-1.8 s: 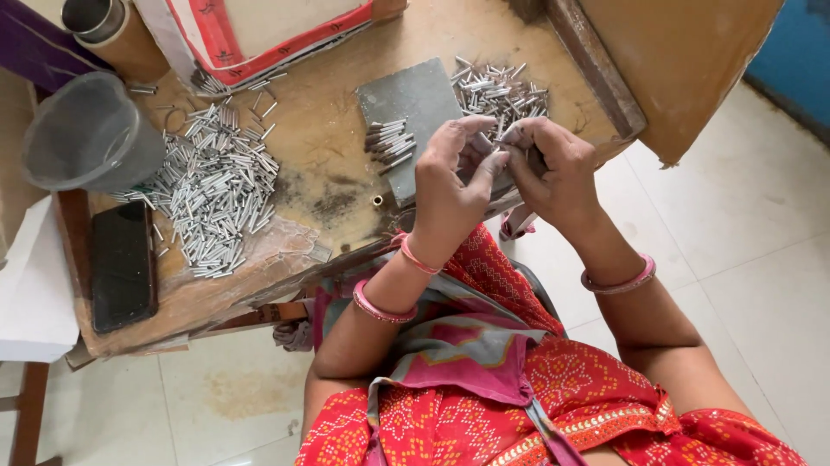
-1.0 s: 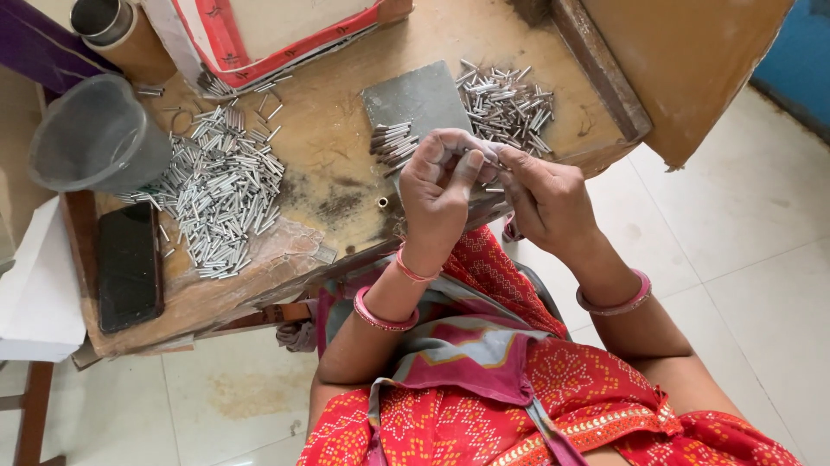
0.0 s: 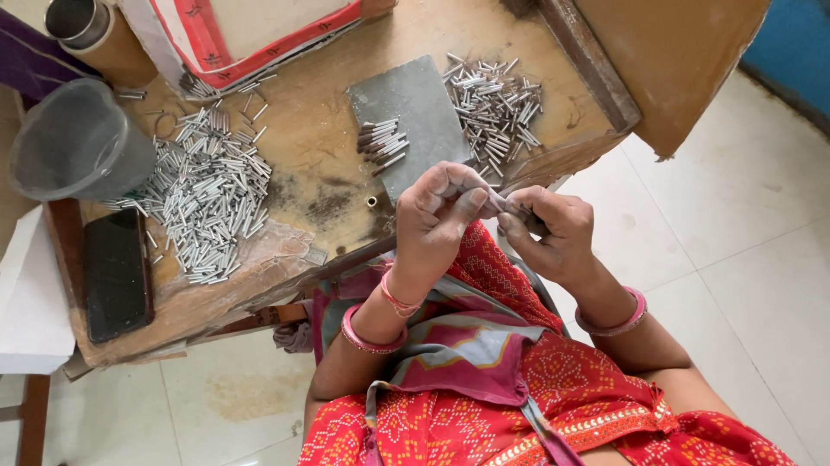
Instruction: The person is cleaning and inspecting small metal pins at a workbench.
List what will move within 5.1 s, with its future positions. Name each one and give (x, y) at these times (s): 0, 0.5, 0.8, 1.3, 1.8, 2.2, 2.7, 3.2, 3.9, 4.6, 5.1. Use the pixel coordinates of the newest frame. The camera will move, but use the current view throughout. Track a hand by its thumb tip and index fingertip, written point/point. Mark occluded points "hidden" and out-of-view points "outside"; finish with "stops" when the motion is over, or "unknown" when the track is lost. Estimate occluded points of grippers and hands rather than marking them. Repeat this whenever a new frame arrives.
thin dark metal needle tool: (529, 217) (528, 227) (532, 228) (532, 222) (550, 195) (529, 209) (508, 207) (488, 205) (520, 230) (525, 234) (517, 236)
small metal pin with bristles: (495, 201) (498, 212) (499, 213) (504, 208) (411, 169) (404, 168) stops
small metal pin with bristles: hidden hidden hidden hidden (502, 171) (490, 192) (467, 195) (466, 193) (490, 213) (496, 218) (493, 222)
left hand: (482, 194)/(483, 189) (493, 211)/(488, 202) (497, 214)/(484, 205) (496, 206)/(488, 199) (404, 170)/(390, 157) (488, 198)/(484, 190) (461, 193)/(459, 187) (476, 197)/(472, 193) (479, 207)/(478, 204) (493, 222)/(485, 212) (487, 222)/(482, 217)
right hand: (503, 213)/(507, 205) (503, 225)/(509, 217) (503, 224)/(512, 212) (507, 216)/(513, 209) (509, 196)/(508, 185) (501, 198)/(508, 188) (496, 214)/(482, 189) (491, 210)/(474, 173) (495, 224)/(504, 217) (501, 225)/(505, 217) (494, 230)/(498, 222)

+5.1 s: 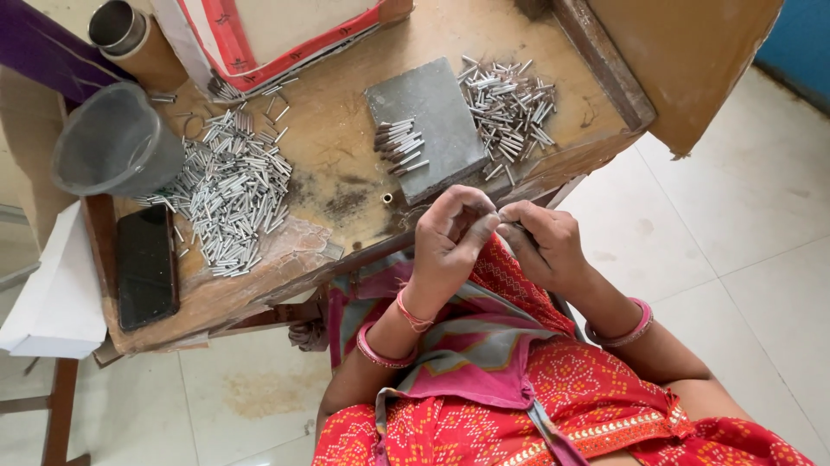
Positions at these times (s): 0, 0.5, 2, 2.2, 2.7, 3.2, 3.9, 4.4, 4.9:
thin dark metal needle tool: (524, 232) (550, 200) (529, 216) (530, 219) (525, 218) (533, 230) (550, 173) (540, 141) hidden
small metal pin with bristles: (499, 217) (406, 149) hidden hidden hidden hidden hidden hidden hidden
small metal pin with bristles: hidden hidden (497, 203) (494, 207) (498, 209) (502, 216) (408, 151) hidden hidden
small metal pin with bristles: hidden hidden hidden hidden hidden hidden hidden (505, 151) (465, 173)
left hand: (494, 217)/(489, 212) (411, 150)/(402, 138) (481, 206)/(481, 196) (487, 211)/(487, 199) (490, 215)/(485, 202) (495, 215)/(490, 209) (416, 151)/(403, 136) (485, 170)/(496, 146) (455, 165)/(455, 164)
right hand: (501, 226)/(505, 218) (512, 177)/(520, 175) (504, 209)/(497, 194) (500, 213)/(507, 206) (505, 212)/(510, 207) (507, 222)/(516, 214) (501, 174)/(503, 170) (513, 151)/(510, 158) (500, 170)/(488, 157)

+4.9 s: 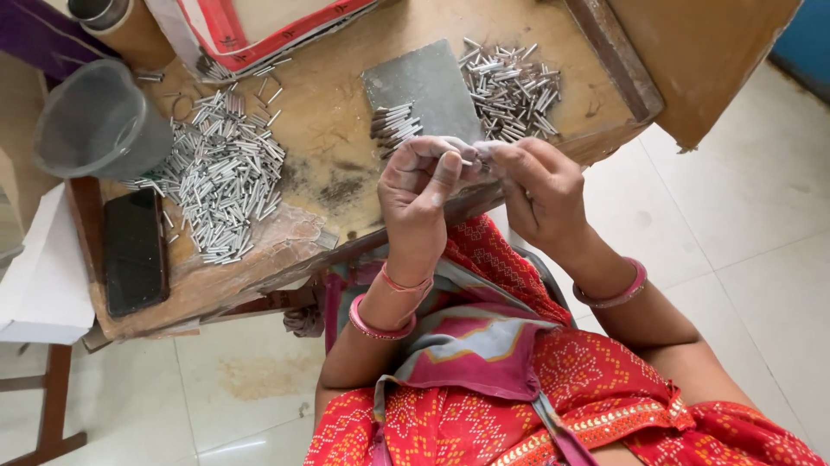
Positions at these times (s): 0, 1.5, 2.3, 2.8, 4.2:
thin dark metal needle tool: hidden (535, 217) (538, 221) (537, 191) hidden
small metal pin with bristles: (467, 160) (502, 202) (504, 203) (463, 175) hidden
left hand: (456, 152)/(456, 151) (498, 205)/(496, 196) (503, 212)/(495, 204) (460, 183)/(457, 177) (467, 129)/(464, 123)
right hand: (503, 158)/(491, 144) (510, 206)/(517, 200) (510, 212)/(520, 201) (512, 178)/(515, 173) (496, 151)/(481, 122)

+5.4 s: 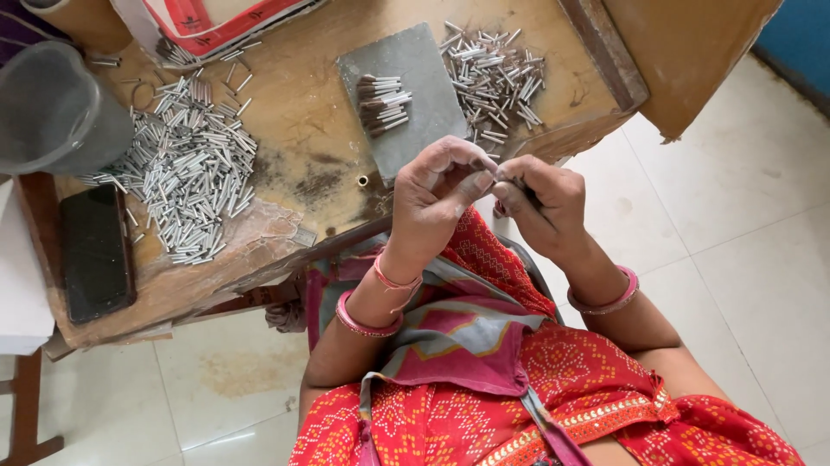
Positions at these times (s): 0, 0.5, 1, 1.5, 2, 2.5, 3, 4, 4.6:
thin dark metal needle tool: (527, 192) (529, 202) (529, 175) (536, 153) (527, 181) (516, 212) (534, 214) (530, 232) (529, 222)
small metal pin with bristles: (495, 176) (498, 187) (431, 149) hidden hidden hidden hidden hidden hidden
small metal pin with bristles: hidden hidden hidden (494, 157) (486, 165) (478, 181) (501, 199) stops
left hand: (487, 176)/(485, 164) (493, 181)/(484, 174) (424, 152)/(418, 147) (487, 159)/(477, 137) (474, 165)/(473, 158) (482, 185)/(474, 179) (491, 200)/(490, 189) (487, 201)/(488, 199) (493, 201)/(487, 198)
right hand: (500, 178)/(502, 178) (500, 195)/(506, 189) (508, 162)/(509, 166) (505, 163)/(504, 158) (502, 181)/(492, 157) (497, 195)/(488, 153) (509, 208)/(515, 203) (511, 222)/(507, 216) (506, 213)/(515, 205)

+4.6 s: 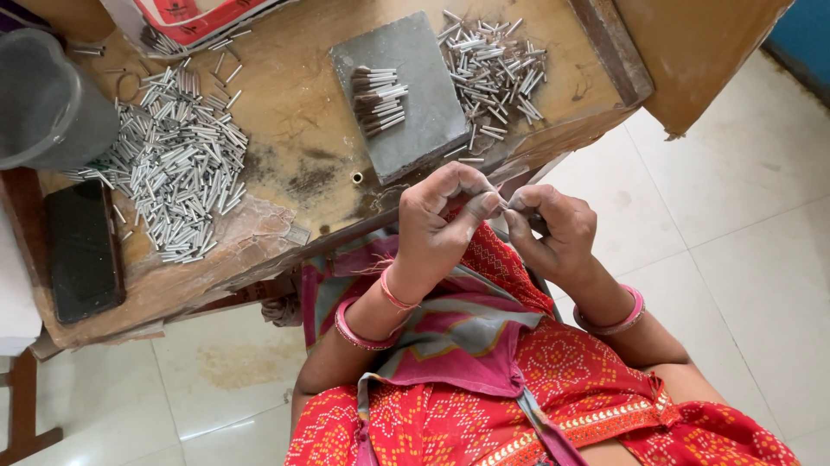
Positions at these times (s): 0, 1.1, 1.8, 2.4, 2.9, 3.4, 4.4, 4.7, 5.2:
thin dark metal needle tool: (532, 220) (529, 163) (518, 186) (508, 206) (531, 215) (539, 233) (525, 176) (554, 169) (535, 147)
small metal pin with bristles: hidden (501, 172) (463, 168) (468, 181) (501, 200) (504, 206) (453, 171) (396, 133) hidden
left hand: (496, 199)/(489, 196) (484, 189)/(495, 162) (451, 164)/(448, 157) (469, 185)/(464, 177) (485, 200)/(485, 190) (494, 204)/(493, 194) (450, 179)/(442, 173) (393, 129)/(375, 110) (490, 168)/(487, 140)
right hand: (509, 211)/(518, 203) (510, 173)/(501, 179) (492, 176)/(487, 163) (490, 194)/(482, 154) (503, 206)/(513, 196) (505, 210)/(507, 203) (502, 163)/(506, 159) (506, 150)/(516, 152) (509, 167)/(508, 163)

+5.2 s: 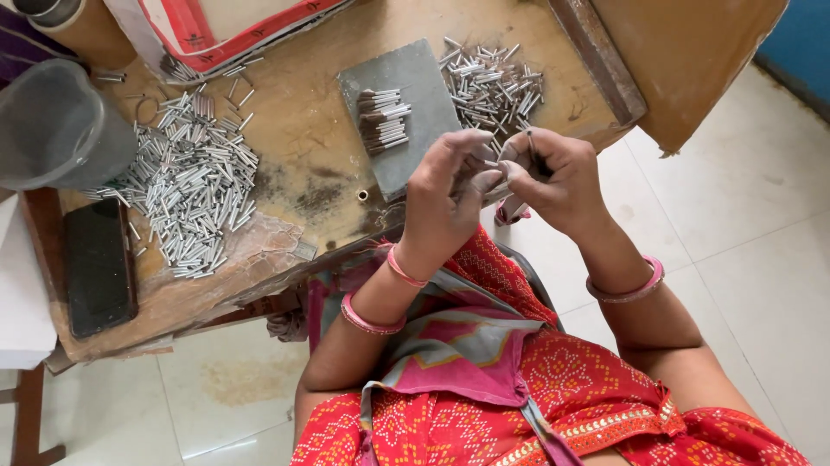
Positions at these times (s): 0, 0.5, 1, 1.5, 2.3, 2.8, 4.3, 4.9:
thin dark metal needle tool: (533, 151) (526, 172) (515, 200) (521, 221) (532, 221) (530, 231) hidden hidden
small metal pin with bristles: (493, 164) (487, 160) (483, 179) (490, 200) (496, 206) (500, 213) hidden hidden
small metal pin with bristles: hidden hidden hidden hidden hidden hidden (472, 120) (482, 152)
left hand: (490, 172)/(486, 144) (475, 153)/(472, 149) (475, 172)/(470, 165) (485, 198)/(482, 191) (486, 202)/(483, 193) (498, 218)/(487, 206) (456, 115)/(453, 110) (470, 148)/(470, 142)
right hand: (509, 171)/(508, 167) (490, 167)/(497, 157) (494, 186)/(485, 143) (502, 211)/(492, 167) (501, 210)/(510, 206) (502, 221)/(509, 213) (502, 132)/(496, 110) (503, 166)/(495, 127)

